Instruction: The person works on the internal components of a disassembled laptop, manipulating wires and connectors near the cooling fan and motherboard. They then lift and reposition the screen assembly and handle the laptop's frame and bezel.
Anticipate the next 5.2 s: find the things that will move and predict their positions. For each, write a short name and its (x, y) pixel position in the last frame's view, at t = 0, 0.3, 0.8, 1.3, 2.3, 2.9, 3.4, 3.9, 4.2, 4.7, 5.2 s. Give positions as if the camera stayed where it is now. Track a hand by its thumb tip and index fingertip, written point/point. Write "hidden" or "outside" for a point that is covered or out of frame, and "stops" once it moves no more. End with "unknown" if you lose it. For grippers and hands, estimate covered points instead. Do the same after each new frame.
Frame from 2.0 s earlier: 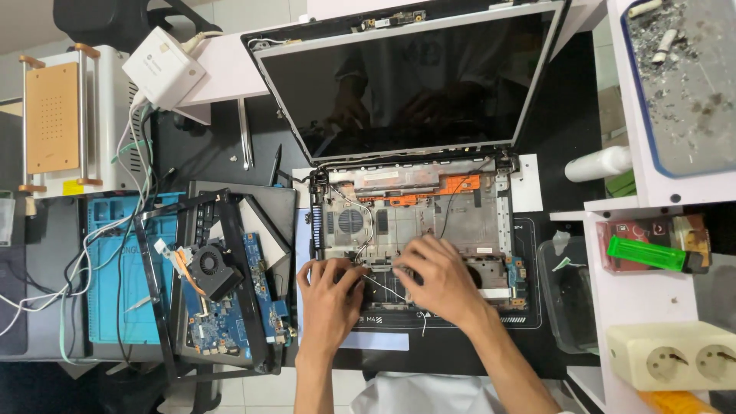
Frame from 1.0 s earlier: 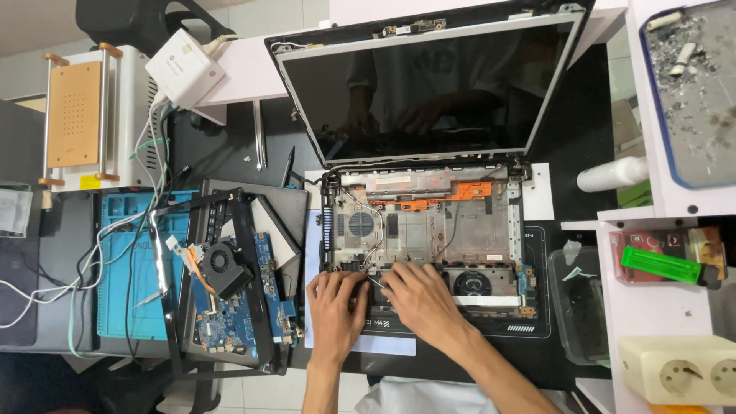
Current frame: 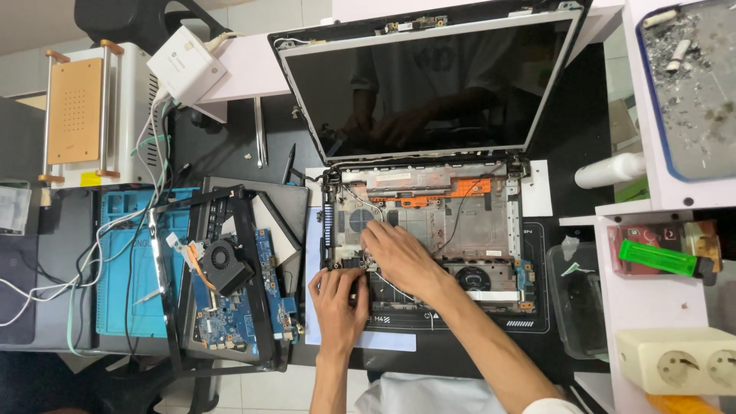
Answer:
thin white antenna wire: (370, 255) (368, 253) (369, 250) (365, 245) (374, 233) (382, 250) (380, 248) (371, 243) (365, 242) (389, 248) (390, 256)
left hand: (363, 279)/(361, 272) (363, 278)/(361, 273) (362, 279)/(361, 273) (360, 249)/(357, 244) (364, 228)/(359, 229) (392, 267)/(389, 265) (385, 266)/(384, 262) (365, 254)/(367, 253) (355, 238)/(359, 238) (378, 257)/(377, 263) (397, 285)/(391, 289)
right hand: (377, 252)/(370, 244) (389, 255)/(370, 250) (368, 245)/(370, 242) (371, 243)/(370, 238) (387, 242)/(378, 233) (387, 242)/(379, 234) (387, 241)/(380, 233) (385, 241)/(379, 233) (385, 242)/(378, 233) (387, 234)/(384, 224) (389, 217)/(388, 220)

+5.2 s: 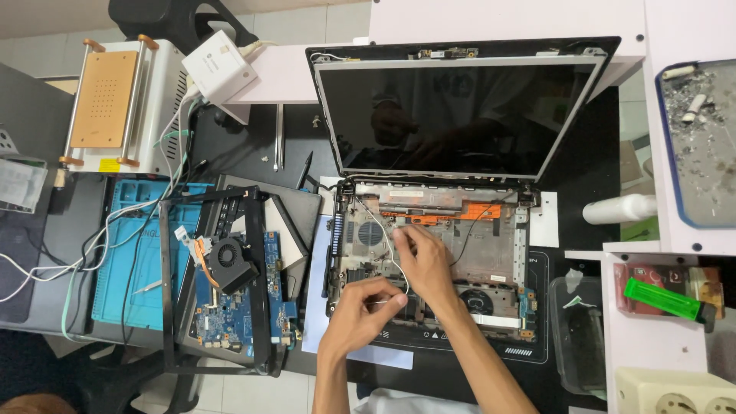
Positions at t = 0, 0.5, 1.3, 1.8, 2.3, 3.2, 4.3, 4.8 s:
thin white antenna wire: (398, 269) (389, 260) (382, 249) (381, 244) (377, 233) (349, 230) (370, 208) (338, 230)
left hand: (403, 298)/(396, 302) (392, 287)/(385, 295) (367, 220)/(368, 215) (372, 213)/(369, 211) (370, 212)/(366, 206) (351, 225)/(355, 228) (367, 208)/(367, 207) (328, 188)/(334, 190)
right hand: (400, 230)/(399, 233) (388, 235)/(389, 235) (386, 235)/(389, 233) (385, 238)/(387, 234) (380, 248)/(382, 242) (382, 244)/(383, 243) (386, 239)/(385, 232) (386, 240)/(384, 234)

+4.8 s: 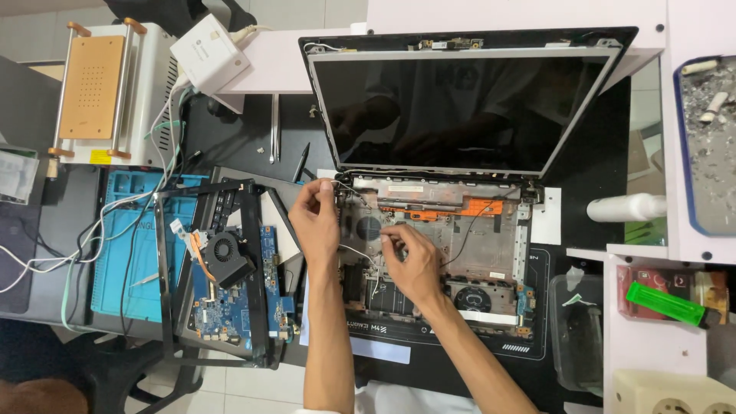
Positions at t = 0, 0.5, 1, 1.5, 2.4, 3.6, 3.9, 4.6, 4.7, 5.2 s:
laptop screen assembly: (452, 112) (452, 112) (452, 112) (452, 112) (454, 112) (444, 129) (441, 172) (425, 229) stops
thin white antenna wire: (336, 230) (348, 228) (291, 209) (258, 206) (262, 269) stops
left hand: (327, 184)/(334, 186) (344, 163)/(354, 165) (283, 211)/(295, 220) (236, 211)/(233, 215) (334, 159)/(332, 150) (300, 181)/(302, 166) (289, 227)/(290, 209) (307, 271)/(313, 260) (309, 270)/(315, 259) (315, 272)/(309, 257)
right hand: (385, 238)/(383, 232) (385, 238)/(383, 232) (386, 239)/(384, 234) (398, 235)/(396, 230) (565, 150)/(555, 153) (561, 176)/(559, 179) (564, 219)/(564, 215) (526, 264)/(532, 267) (523, 268)/(531, 269) (519, 272)/(532, 266)

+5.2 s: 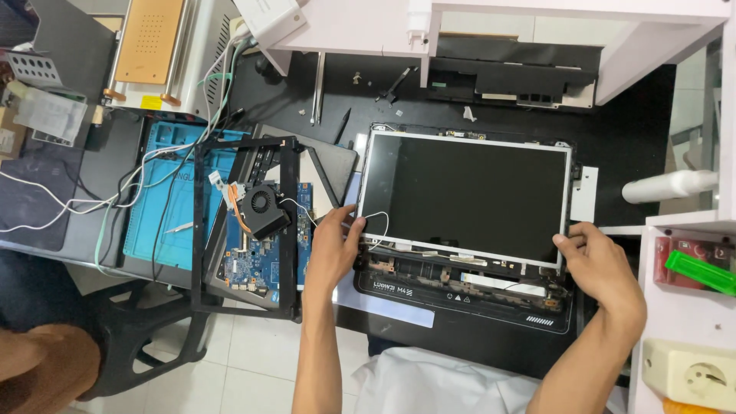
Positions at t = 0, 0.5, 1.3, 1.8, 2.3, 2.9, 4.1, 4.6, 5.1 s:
black Acer screen bezel: (246, 228) (246, 228) (246, 228) (246, 228) (251, 230) (246, 213) (480, 184) (481, 192) (478, 190)
thin white antenna wire: (306, 212) (346, 256) (395, 304) stops
left hand: (361, 218)/(353, 206) (350, 254)/(351, 254) (342, 329)/(339, 330) (255, 317)/(250, 317) (258, 305)/(252, 307) (251, 304)/(242, 300) (375, 192)/(369, 163) (380, 201)/(375, 172) (370, 211)/(367, 200)
right hand: (557, 239)/(568, 236) (557, 241)/(569, 240) (376, 265)/(369, 243) (355, 226)/(345, 210) (284, 148)/(288, 121) (309, 139)/(308, 116) (577, 218)/(586, 205) (571, 225)/(586, 207) (570, 224)/(585, 206)

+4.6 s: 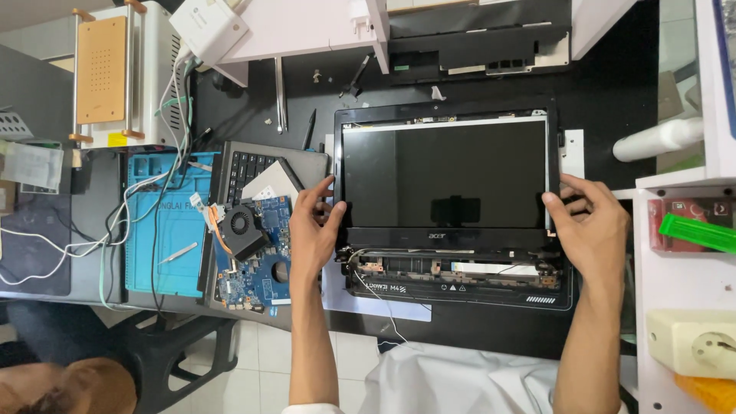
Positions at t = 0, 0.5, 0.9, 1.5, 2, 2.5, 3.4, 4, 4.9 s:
left hand: (342, 206)/(331, 178) (329, 221)/(326, 209) (345, 269)/(339, 268) (362, 275)/(359, 267) (357, 272)/(345, 255) (353, 266)/(338, 255) (345, 247)/(333, 247) (346, 239)/(335, 244) (338, 203)/(319, 197)
right hand: (547, 198)/(561, 175) (545, 197)/(561, 175) (458, 217)/(463, 207) (397, 250)/(385, 226) (410, 250)/(404, 226) (409, 249)/(403, 228) (408, 251)/(400, 227) (401, 253)/(399, 223) (434, 225)/(441, 198)

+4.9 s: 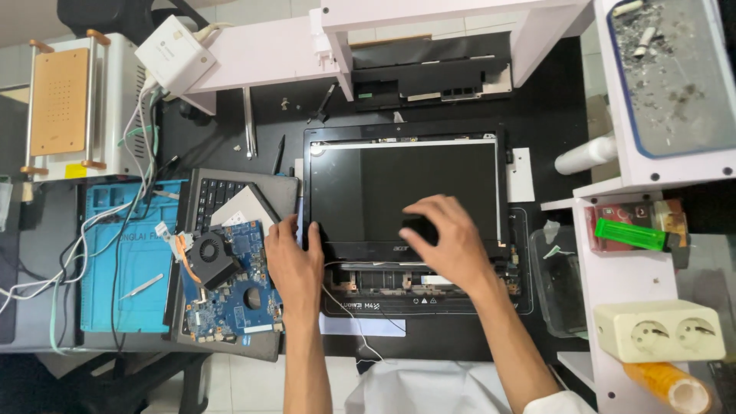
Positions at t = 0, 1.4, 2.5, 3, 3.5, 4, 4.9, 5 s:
black Acer screen bezel: (405, 193) (403, 181) (406, 171) stops
left hand: (311, 223)/(293, 219) (299, 203)/(288, 201) (351, 262)/(349, 257) (357, 263)/(355, 257) (355, 263)/(356, 253) (355, 260)/(355, 255) (362, 289)/(358, 259) (361, 287)/(357, 259)
right hand: (404, 239)/(408, 213) (509, 186)/(497, 186) (498, 182)/(521, 157) (413, 266)/(412, 259) (398, 272)/(387, 258) (391, 277)/(371, 260) stops

